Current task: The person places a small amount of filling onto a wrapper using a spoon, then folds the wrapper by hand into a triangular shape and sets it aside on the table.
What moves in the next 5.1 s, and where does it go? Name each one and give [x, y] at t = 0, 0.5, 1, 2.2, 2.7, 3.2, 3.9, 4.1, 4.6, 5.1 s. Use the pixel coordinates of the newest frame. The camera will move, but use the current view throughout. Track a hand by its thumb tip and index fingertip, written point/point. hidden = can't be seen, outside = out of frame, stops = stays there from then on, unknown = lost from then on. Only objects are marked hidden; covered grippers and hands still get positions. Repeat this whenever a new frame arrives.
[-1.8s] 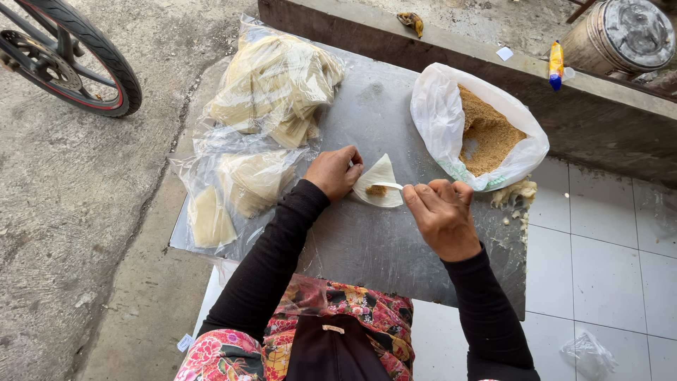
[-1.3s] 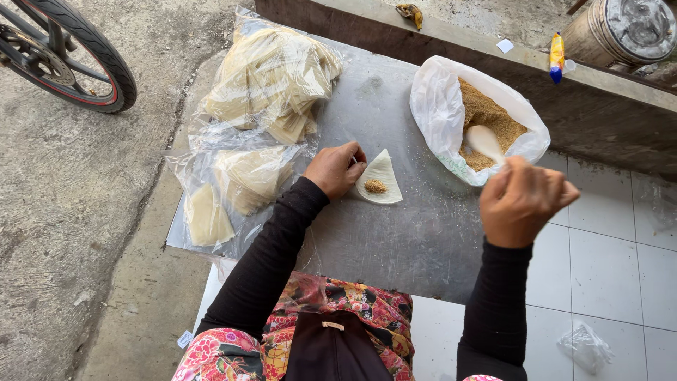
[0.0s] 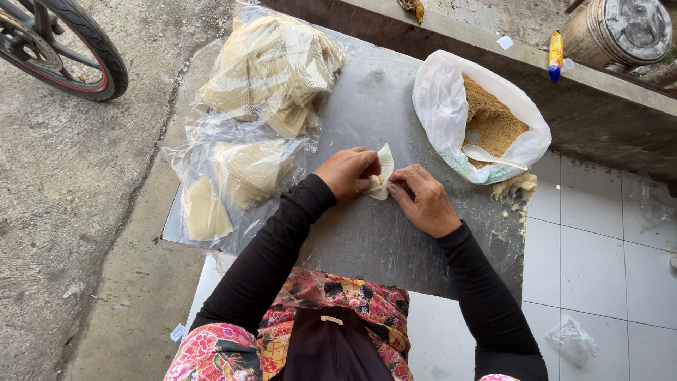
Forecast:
pastry wrapper with filling: [382, 176] [381, 171] [381, 170] [381, 168] [383, 161] [382, 160] [382, 158] [382, 156] [379, 165] [377, 154]
left hand: [367, 181]/[373, 171] [367, 183]/[374, 177] [369, 195]/[374, 179] [374, 167]/[371, 160] [373, 173]/[371, 168] [375, 167]/[370, 162] [372, 161]/[371, 155] [370, 159]/[373, 152] [374, 168]/[368, 163] [364, 148]/[366, 134]
right hand: [391, 186]/[394, 177] [383, 188]/[385, 182] [385, 194]/[384, 181] [385, 170]/[389, 163] [381, 177]/[383, 170] [378, 172]/[383, 166] [382, 166]/[386, 155] [384, 165]/[387, 158] [384, 173]/[385, 166] [400, 165]/[388, 139]

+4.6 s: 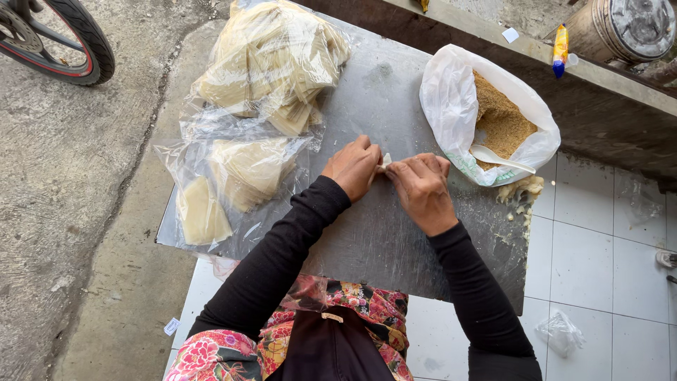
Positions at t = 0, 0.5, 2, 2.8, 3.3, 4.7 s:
smaller clear plastic bag of wrappers: [233, 188] [233, 188] [233, 188] [233, 188] [244, 203] [224, 238]
left hand: [379, 166]/[372, 161] [369, 146]/[372, 131] [382, 148]/[373, 143] [281, 305]/[269, 299] [230, 285]/[211, 271] [233, 321]/[218, 321]
right hand: [390, 173]/[392, 166] [406, 164]/[395, 137] [326, 303]/[328, 300] [339, 272]/[338, 264] [276, 346]/[273, 338] [267, 179]/[272, 159]

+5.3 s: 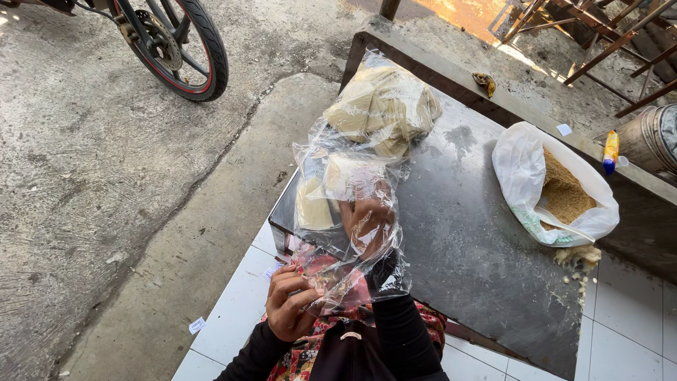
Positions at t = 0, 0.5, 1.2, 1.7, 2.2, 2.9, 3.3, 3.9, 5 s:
smaller clear plastic bag of wrappers: [347, 222] [349, 221] [347, 232] [350, 241] [359, 241] [359, 238] [350, 228] [348, 203] [348, 203]
stack of triangular wrappers: hidden [345, 184] [334, 232] [344, 321] [339, 343] [477, 286] [485, 201] [469, 152] [461, 161]
left hand: [324, 299]/[316, 293] [322, 296]/[318, 289] [323, 282]/[322, 275] [313, 282]/[323, 273] [349, 278]/[351, 247] [340, 309]/[345, 254] [353, 309]/[339, 297] [449, 141]/[462, 167] [454, 168]/[457, 167]
right hand: [353, 204]/[363, 188] [367, 198]/[377, 183] [357, 241]/[350, 217] [361, 328]/[357, 297] [359, 343]/[344, 312] [502, 293]/[497, 269] [489, 211]/[500, 197] [484, 164]/[491, 148] [469, 177]/[486, 161]

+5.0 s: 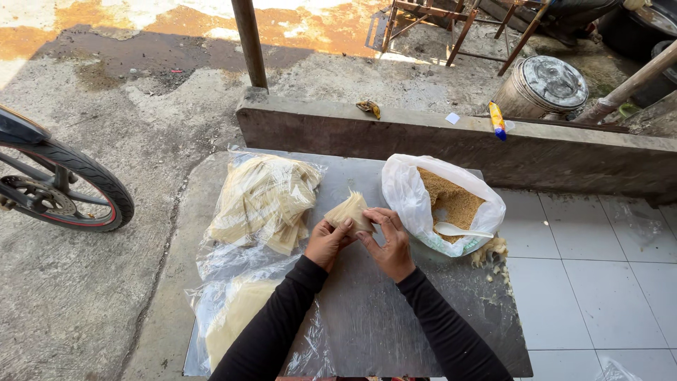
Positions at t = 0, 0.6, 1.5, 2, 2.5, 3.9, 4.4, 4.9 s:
stack of triangular wrappers: [349, 214] [333, 200] [314, 198] [322, 197] [323, 194] [325, 197] [307, 195] [310, 196]
thin triangular wrapper: hidden [371, 205] [355, 189] [354, 185] [355, 182] hidden hidden hidden
left hand: [348, 220]/[353, 213] [329, 205]/[327, 195] [312, 198]/[308, 191] [320, 200]/[317, 191] [324, 199]/[326, 191] [325, 200]/[322, 190] [307, 196]/[304, 188] [310, 195]/[306, 188]
right hand: [359, 232]/[367, 211] [385, 212]/[380, 209] [358, 203]/[354, 194] [355, 201]/[351, 190] [338, 204]/[342, 193] [367, 185]/[366, 181] [354, 199]/[355, 195] [347, 208]/[349, 203]

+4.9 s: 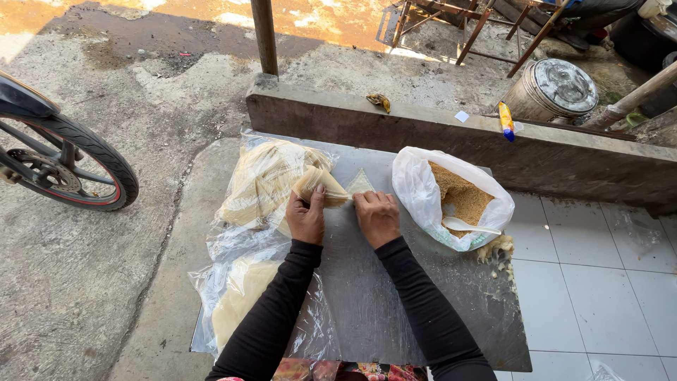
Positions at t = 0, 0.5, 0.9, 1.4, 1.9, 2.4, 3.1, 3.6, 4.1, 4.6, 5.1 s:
stack of triangular wrappers: [320, 188] [327, 187] [327, 192] [315, 190] [316, 191] [318, 192] [336, 197] [336, 199] [338, 202] [315, 190] [316, 190]
thin triangular wrapper: hidden hidden [343, 198] [387, 185] [355, 191] [356, 192] [358, 189] [358, 189] hidden hidden hidden
thin triangular wrapper: hidden hidden hidden hidden hidden hidden hidden hidden [366, 203] [355, 195] [355, 194]
left hand: [320, 188]/[316, 181] [328, 193]/[331, 183] [333, 195]/[333, 186] [314, 188]/[313, 181] [315, 189]/[313, 182] [317, 190]/[316, 182] [334, 196]/[338, 190] [347, 204]/[343, 192] [344, 201]/[342, 191] [320, 189]/[315, 181] [322, 188]/[316, 180]
right hand: [356, 201]/[357, 196] [342, 198]/[348, 187] [344, 201]/[346, 192] [383, 192]/[385, 191] [358, 213]/[352, 203] [354, 212]/[350, 203] [345, 213]/[355, 198] [354, 214]/[357, 203] [378, 198]/[379, 194] [364, 215]/[356, 204] [358, 217]/[351, 205]

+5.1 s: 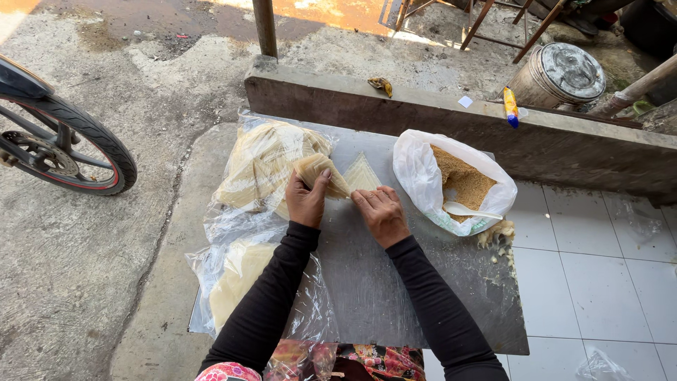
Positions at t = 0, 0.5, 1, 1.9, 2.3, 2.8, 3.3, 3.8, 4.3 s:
stack of triangular wrappers: [320, 175] [332, 177] [344, 184] [310, 168] [309, 169] [312, 170] [347, 183] [348, 186] [305, 167]
left hand: [327, 172]/[320, 164] [338, 176]/[334, 166] [354, 189]/[351, 174] [315, 166]/[309, 156] [316, 166]/[310, 157] [319, 168]/[313, 158] [349, 183]/[352, 175] [355, 189]/[352, 176] [311, 165]/[305, 157]
right hand: [362, 202]/[355, 190] [369, 190]/[372, 180] [369, 192]/[367, 186] [360, 203]/[356, 195] [357, 205]/[356, 199] [359, 197]/[358, 190] [355, 200]/[367, 183] [360, 200]/[365, 186] [367, 193]/[370, 189]

